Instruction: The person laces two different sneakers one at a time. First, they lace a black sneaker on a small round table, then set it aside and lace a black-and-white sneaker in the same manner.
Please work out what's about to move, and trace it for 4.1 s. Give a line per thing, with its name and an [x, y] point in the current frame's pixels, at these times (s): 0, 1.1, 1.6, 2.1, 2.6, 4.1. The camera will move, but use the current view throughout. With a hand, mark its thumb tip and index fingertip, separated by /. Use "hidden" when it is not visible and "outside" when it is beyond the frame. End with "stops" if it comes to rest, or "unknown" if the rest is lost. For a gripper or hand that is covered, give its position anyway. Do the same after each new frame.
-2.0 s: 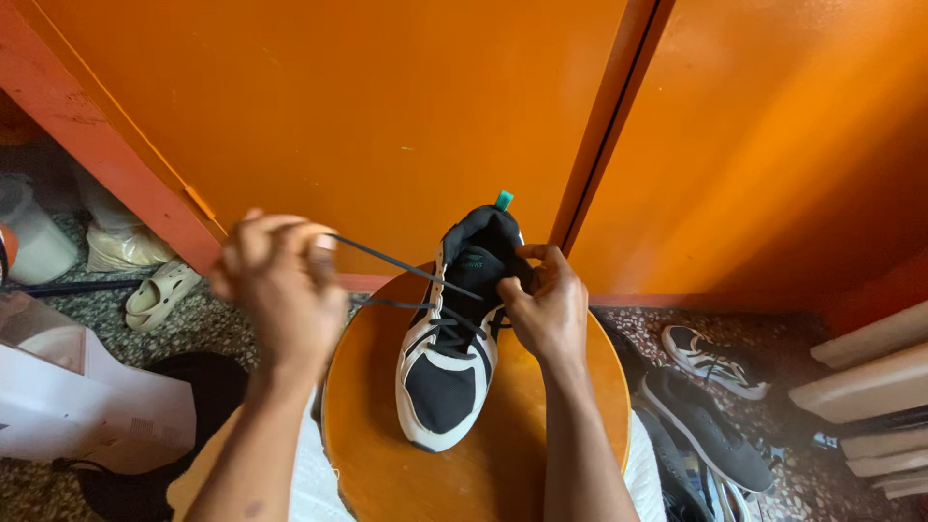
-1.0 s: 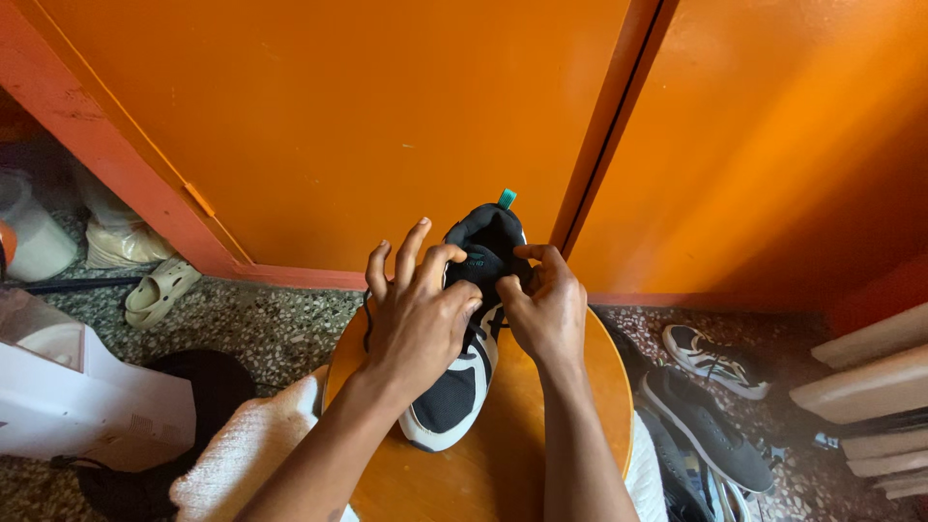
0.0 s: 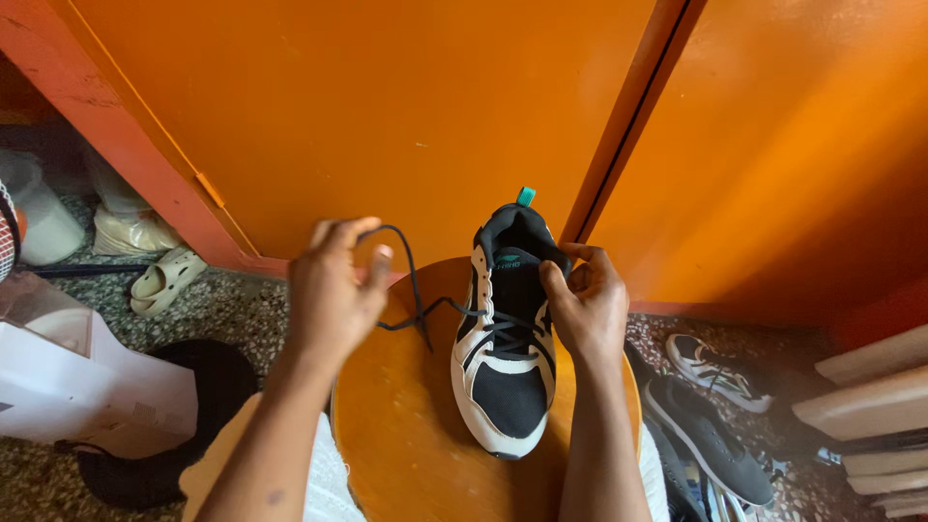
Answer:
black-and-white sneaker with teal heel tab: [509, 331] [496, 340] [496, 339] [493, 332] [484, 320] [483, 319]
black shoelace: [423, 307] [493, 337] [491, 341] [487, 333] [488, 320] [514, 300]
left hand: [383, 248]/[369, 224] [483, 285]/[448, 265] [482, 293]/[448, 263] [463, 296]/[439, 255] [453, 291]/[443, 264] [455, 288]/[443, 259]
right hand: [549, 265]/[569, 252] [482, 335]/[492, 308] [487, 335]/[483, 311] [498, 307]/[498, 297] [547, 271]/[555, 267] [577, 273]/[584, 249]

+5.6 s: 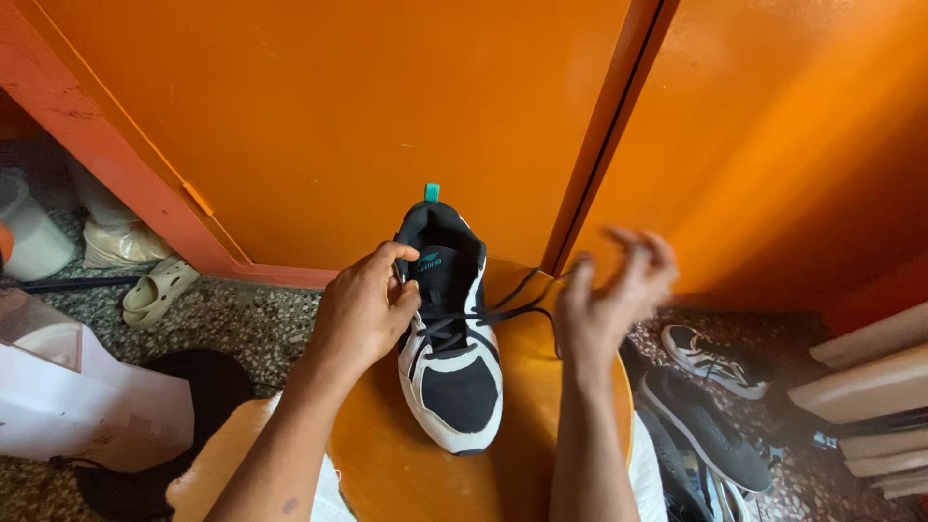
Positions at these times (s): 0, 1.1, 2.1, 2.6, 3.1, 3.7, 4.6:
black-and-white sneaker with teal heel tab: [447, 328] [432, 337] [446, 315] [442, 308] [451, 309] [460, 300] [460, 301]
black shoelace: [496, 312] [498, 319] [448, 300] [432, 293] [468, 322] [421, 281] [417, 275]
left hand: [417, 288]/[410, 259] [420, 300]/[416, 260] [408, 287]/[395, 289] [398, 280]/[390, 248] [436, 302]/[448, 300] [340, 257]/[325, 219] [298, 230]/[292, 221]
right hand: [587, 261]/[610, 239] [573, 247]/[571, 255] [497, 287]/[511, 307] [490, 284]/[506, 304] [491, 285]/[508, 303] [513, 277]/[527, 295] [519, 277]/[530, 291]

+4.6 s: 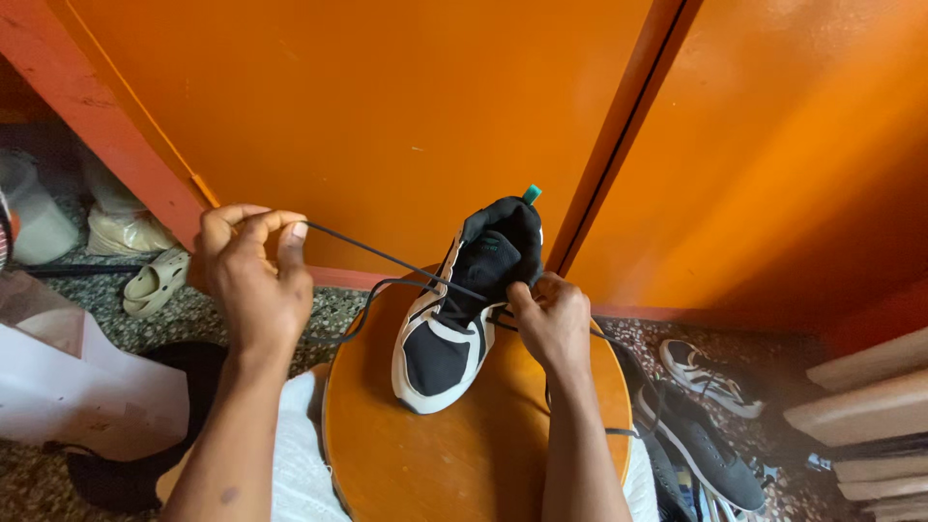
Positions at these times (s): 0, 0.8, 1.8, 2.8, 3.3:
black-and-white sneaker with teal heel tab: [464, 306] [459, 319] [469, 322] [454, 332] [443, 317]
black shoelace: [423, 278] [459, 319] [469, 334] [447, 341] [438, 334]
left hand: [308, 228]/[303, 219] [446, 305]/[451, 308] [460, 308]/[432, 309] [434, 309]/[411, 329] [423, 293]/[403, 311]
right hand: [523, 285]/[534, 299] [511, 290]/[515, 303] [512, 272]/[516, 303] [450, 308]/[465, 302] [440, 338]/[431, 322]

